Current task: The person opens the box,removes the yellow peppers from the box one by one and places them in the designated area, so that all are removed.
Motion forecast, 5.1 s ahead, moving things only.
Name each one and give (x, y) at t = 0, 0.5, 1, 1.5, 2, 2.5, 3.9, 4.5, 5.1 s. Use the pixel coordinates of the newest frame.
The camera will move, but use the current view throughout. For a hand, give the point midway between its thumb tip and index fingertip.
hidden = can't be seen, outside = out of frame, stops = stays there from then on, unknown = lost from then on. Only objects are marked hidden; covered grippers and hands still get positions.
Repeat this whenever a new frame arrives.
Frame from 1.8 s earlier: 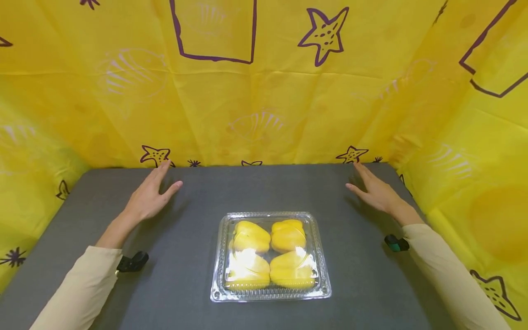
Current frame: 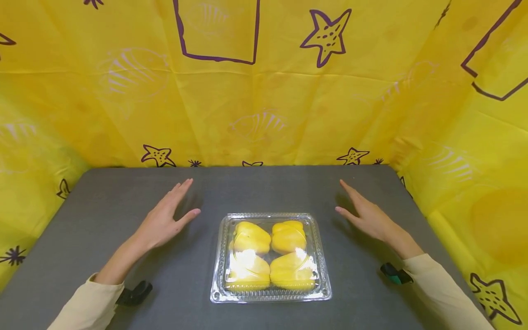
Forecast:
right hand: (337, 195) (334, 207) (333, 214) (328, 220) (326, 229) (321, 244) (311, 274) (309, 270) (309, 268)

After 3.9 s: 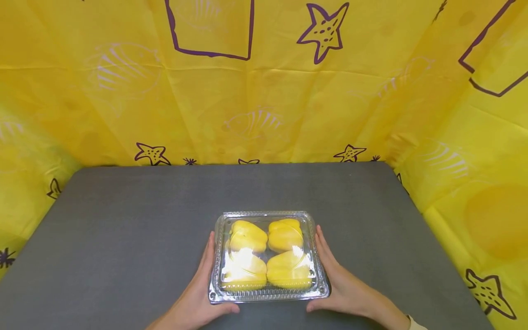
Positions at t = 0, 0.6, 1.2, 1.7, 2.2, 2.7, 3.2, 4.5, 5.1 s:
left hand: (220, 274) (222, 273) (220, 266) (215, 269) (217, 266) (215, 261) (211, 257) (208, 251) (208, 250)
right hand: (309, 273) (306, 269) (306, 267) (308, 266) (307, 263) (309, 262) (310, 260) (312, 231) (316, 222)

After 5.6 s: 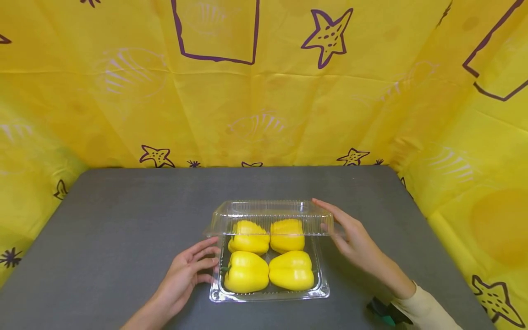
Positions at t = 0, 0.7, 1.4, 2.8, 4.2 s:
clear plastic clamshell box: (270, 249) (269, 245) (269, 236) (268, 224) (269, 225)
right hand: (317, 217) (316, 205) (312, 195) (304, 173) (300, 178)

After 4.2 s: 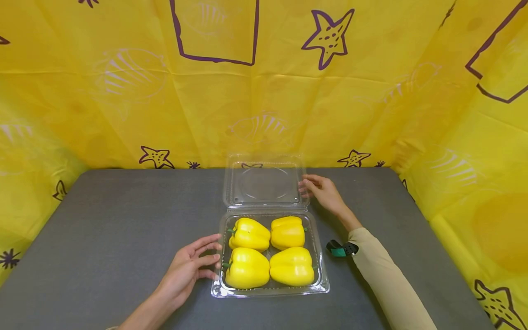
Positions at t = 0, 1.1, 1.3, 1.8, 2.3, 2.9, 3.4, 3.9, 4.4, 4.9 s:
right hand: (300, 180) (306, 188) (307, 192) (312, 200) (307, 224) (304, 249) (305, 264) (304, 264) (304, 262) (300, 257)

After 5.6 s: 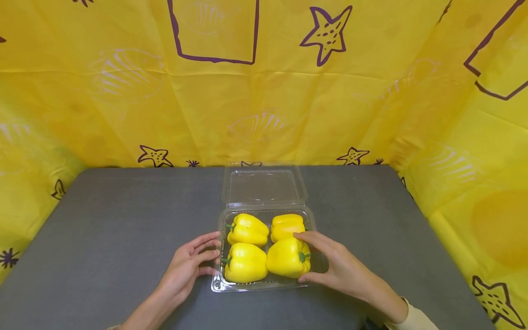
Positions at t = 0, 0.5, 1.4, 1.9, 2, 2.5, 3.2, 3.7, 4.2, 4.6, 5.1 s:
yellow bell pepper: (289, 258) (291, 259) (303, 250) (312, 238) (313, 235) (318, 224) (329, 209) (333, 204) stops
right hand: (294, 262) (294, 265) (306, 256) (316, 244) (318, 242) (323, 225) (336, 210) (338, 204) (336, 199) stops

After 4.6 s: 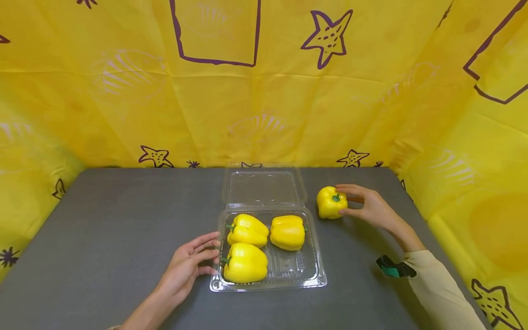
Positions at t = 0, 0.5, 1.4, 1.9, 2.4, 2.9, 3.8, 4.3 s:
right hand: (335, 202) (339, 201) (320, 210) (293, 223) (277, 237) (262, 248) (232, 266) (227, 275)

